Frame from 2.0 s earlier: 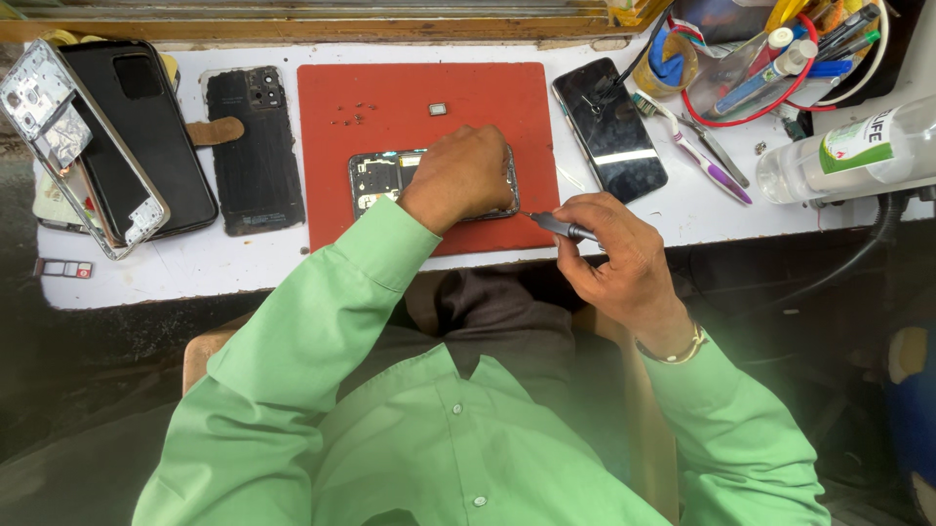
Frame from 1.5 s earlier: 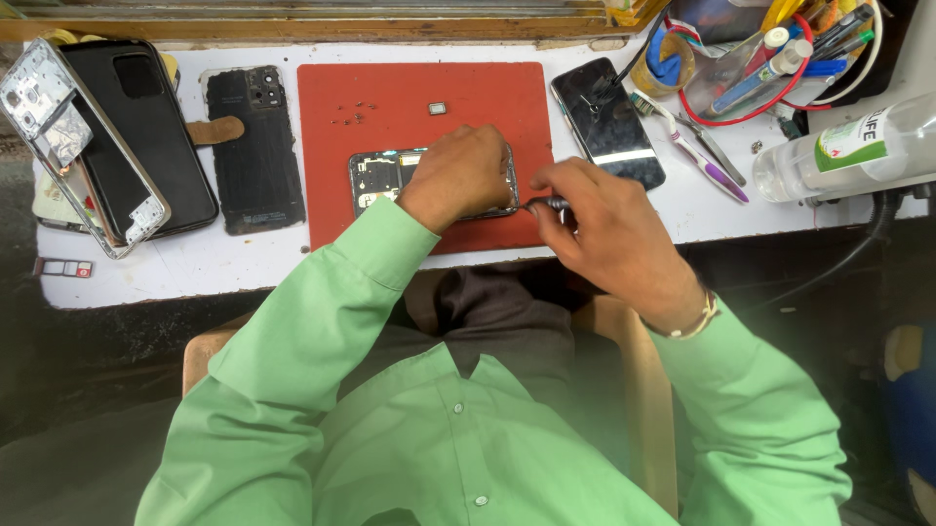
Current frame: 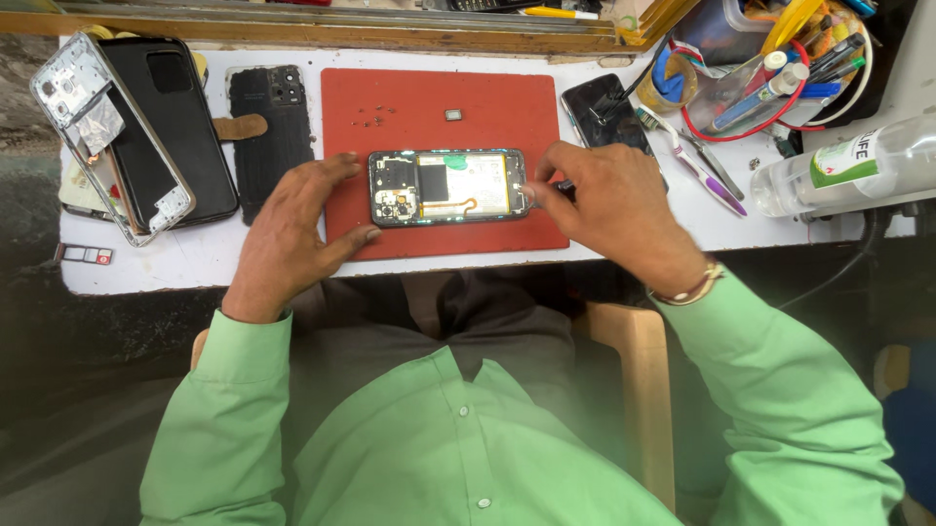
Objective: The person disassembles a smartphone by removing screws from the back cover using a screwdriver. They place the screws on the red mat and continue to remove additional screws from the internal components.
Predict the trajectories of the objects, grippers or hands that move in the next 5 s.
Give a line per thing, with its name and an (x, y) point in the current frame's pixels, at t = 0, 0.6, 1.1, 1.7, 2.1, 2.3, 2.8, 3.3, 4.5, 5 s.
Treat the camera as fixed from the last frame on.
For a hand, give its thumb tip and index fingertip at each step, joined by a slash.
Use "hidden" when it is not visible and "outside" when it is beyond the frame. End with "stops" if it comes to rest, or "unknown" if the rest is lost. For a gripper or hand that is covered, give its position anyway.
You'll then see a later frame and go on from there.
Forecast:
grey precision screwdriver: (562, 187) (558, 186) (561, 185) (549, 196) (554, 191) (557, 194) (549, 197) (556, 196) (595, 209) (557, 243)
left hand: (372, 229)/(354, 167) (352, 136)/(349, 131) (355, 115)/(341, 116) (354, 209)/(334, 201) (437, 279)/(435, 263) (482, 263)/(499, 230) (502, 239)/(514, 211) (498, 242)/(509, 220) (460, 273)/(454, 248) (484, 229)/(464, 192)
right hand: (532, 198)/(534, 171) (535, 204)/(539, 170) (529, 199)/(540, 170) (532, 202)/(535, 175) (533, 199)/(541, 179) (531, 198)/(534, 179) (532, 207)/(535, 171) (532, 203)/(539, 170) (589, 216)/(601, 195) (560, 253)/(576, 237)

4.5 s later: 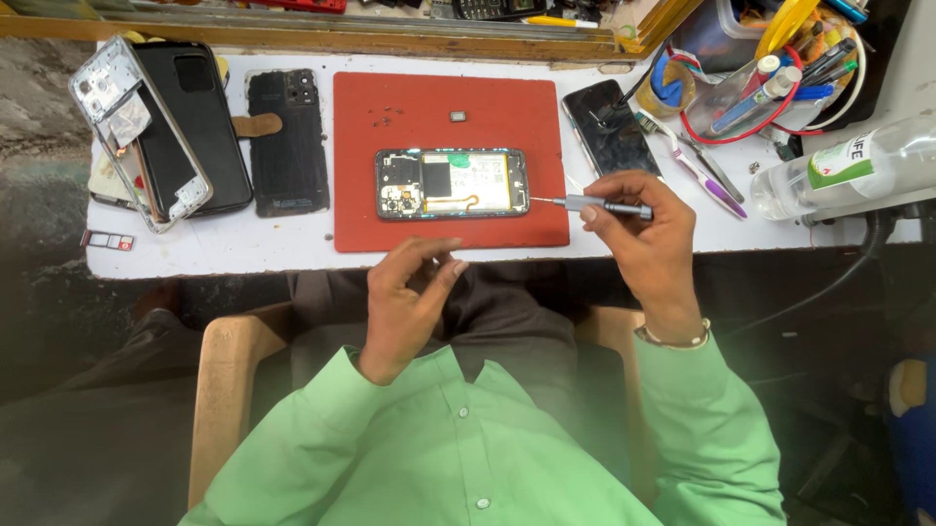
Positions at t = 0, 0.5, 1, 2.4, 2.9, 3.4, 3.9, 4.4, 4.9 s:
grey precision screwdriver: (592, 205) (554, 234) (551, 238) (565, 175) (563, 174) (561, 172) (560, 171) (593, 191) (580, 201)
left hand: (461, 266)/(456, 241) (484, 222)/(466, 186) (480, 223)/(459, 185) (389, 206)/(376, 194) (389, 205)/(376, 194) (389, 207)/(376, 193) (389, 206)/(376, 193) (511, 242)/(508, 204) (524, 237)/(519, 200)
right hand: (587, 212)/(598, 192) (557, 244)/(572, 229) (552, 251)/(569, 240) (555, 182)/(564, 153) (552, 182)/(561, 152) (551, 182)/(558, 149) (548, 180)/(556, 146) (590, 193)/(617, 172) (579, 204)/(602, 187)

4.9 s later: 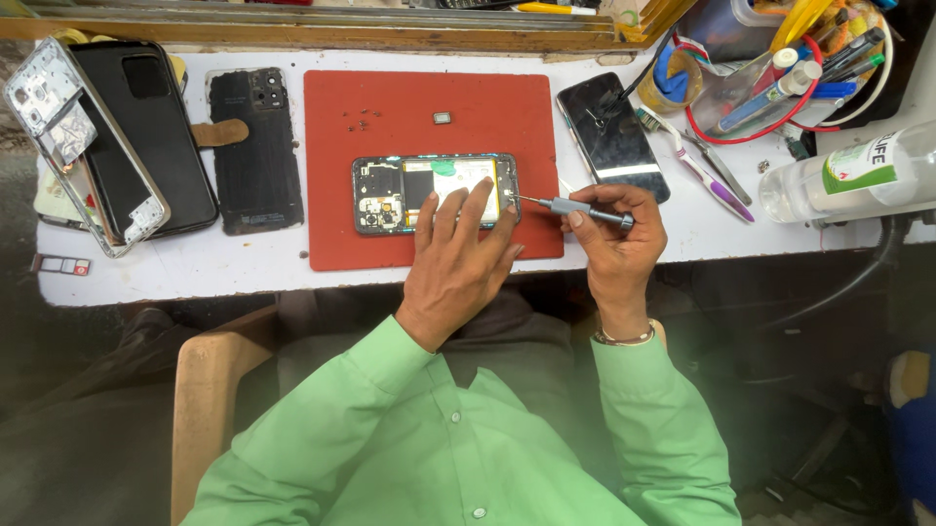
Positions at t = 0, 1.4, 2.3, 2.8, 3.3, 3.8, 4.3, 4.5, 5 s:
grey precision screwdriver: (576, 209) (574, 209) (584, 215) (583, 219) (586, 206) (591, 205) (580, 189) (566, 185) (573, 155)
left hand: (516, 248)/(510, 210) (516, 248)/(512, 209) (518, 214)/(515, 190) (511, 213)/(509, 208) (509, 210)/(508, 209) (517, 214)/(515, 208) (525, 253)/(518, 211) (525, 252)/(516, 209) (462, 214)/(452, 198)
right hand: (575, 212)/(600, 194) (569, 215)/(598, 192) (584, 224)/(619, 197) (583, 227)/(617, 196) (591, 213)/(633, 178) (579, 213)/(645, 173) (564, 197)/(607, 147) (553, 197)/(584, 144) (567, 159)/(600, 151)

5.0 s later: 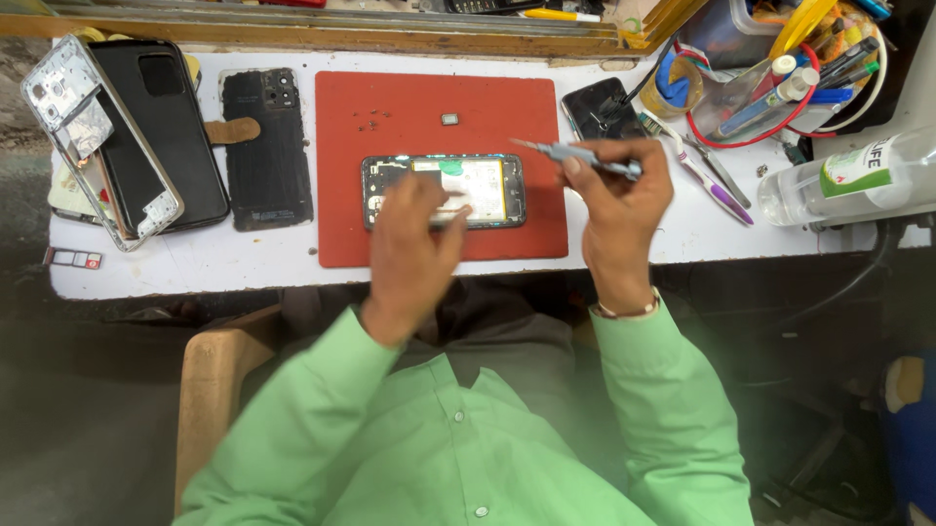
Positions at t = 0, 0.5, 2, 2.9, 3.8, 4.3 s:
grey precision screwdriver: (578, 156) (497, 119) (571, 210) (575, 235) (575, 232) (574, 224)
small silver rectangular speaker magnet: (449, 120) (451, 119) (517, 203) (509, 218) (512, 215) (511, 210)
left hand: (469, 213)/(459, 197) (414, 143)/(414, 116) (495, 202)/(504, 208) (476, 206)/(489, 217) (483, 208)/(493, 217) (491, 207)/(494, 209)
right hand: (572, 160)/(605, 153) (490, 121)/(509, 108) (577, 215)/(595, 189) (562, 245)/(615, 216) (562, 242)/(617, 209) (566, 235)/(618, 197)

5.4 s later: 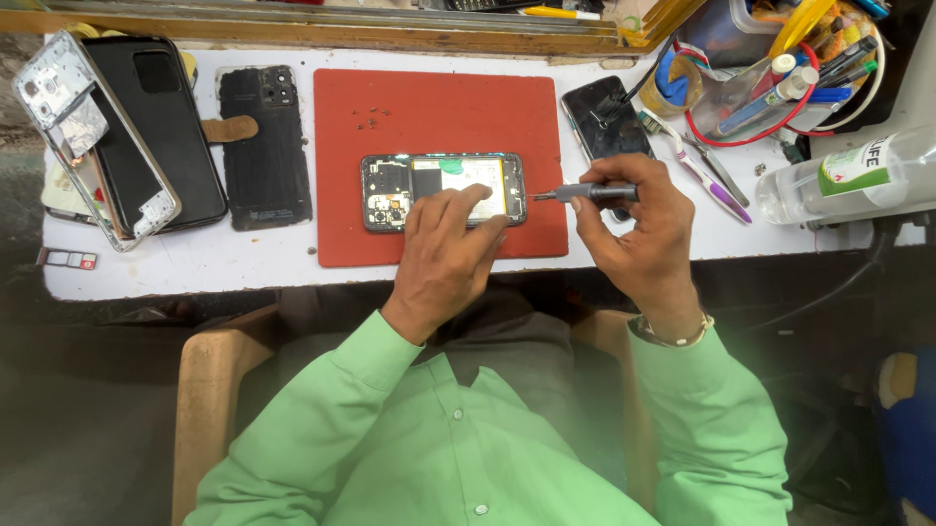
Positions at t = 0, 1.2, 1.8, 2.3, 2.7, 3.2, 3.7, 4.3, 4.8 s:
grey precision screwdriver: (585, 191) (546, 166) (549, 162) (543, 173) (543, 170) (587, 185) (602, 188) (566, 189) (556, 197)
small silver rectangular speaker magnet: (546, 196) (526, 180) (526, 184) (526, 186) (525, 188) (542, 187) (552, 179) (504, 182) (494, 196)
left hand: (499, 241)/(503, 222) (497, 238)/(498, 219) (542, 187)/(487, 92) (436, 142)/(397, 76) (346, 152)/(338, 141) (368, 124)/(345, 127) (350, 120)/(338, 116) (457, 179)/(435, 157) (481, 207)/(461, 176)
right hand: (577, 197)/(604, 162) (523, 172)/(530, 131) (528, 165)/(532, 131) (539, 184)/(526, 131) (533, 182)/(527, 149) (580, 191)/(602, 162) (595, 190)/(624, 172) (570, 197)/(600, 172) (554, 206)/(585, 177)

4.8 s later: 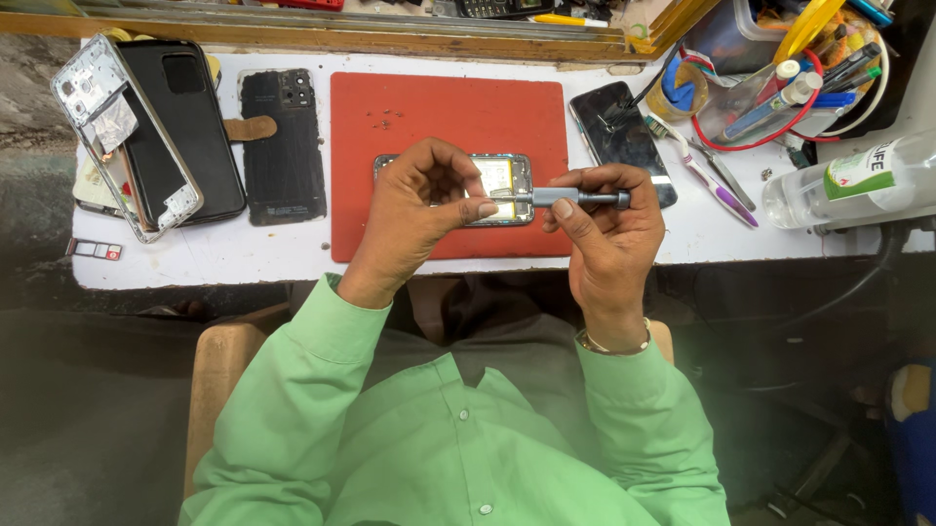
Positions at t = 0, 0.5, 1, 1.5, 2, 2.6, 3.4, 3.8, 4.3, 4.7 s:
grey precision screwdriver: (563, 196) (564, 200) (563, 199) (573, 195) (580, 144) (568, 138) (554, 130) (546, 128) (553, 123) (554, 123)
small silver rectangular speaker magnet: (503, 194) (504, 199) (502, 197) (514, 195) (545, 156) (536, 152) (530, 150) hidden hidden hidden
left hand: (490, 205)/(471, 175) (496, 211)/(478, 182) (494, 209)/(476, 184) (494, 214)/(478, 180) (415, 197)/(402, 193) (410, 196)/(399, 192) (426, 186)/(413, 186) (511, 165)/(498, 109) (539, 155)/(528, 67) (540, 148)/(528, 63)
right hand: (561, 204)/(591, 176) (560, 211)/(594, 180) (559, 210)/(591, 179) (571, 201)/(604, 175) (565, 150)/(582, 118) (554, 147)/(563, 116) (535, 136)/(547, 102) (527, 142)/(540, 111) (528, 136)/(542, 109) (526, 127)/(541, 94)

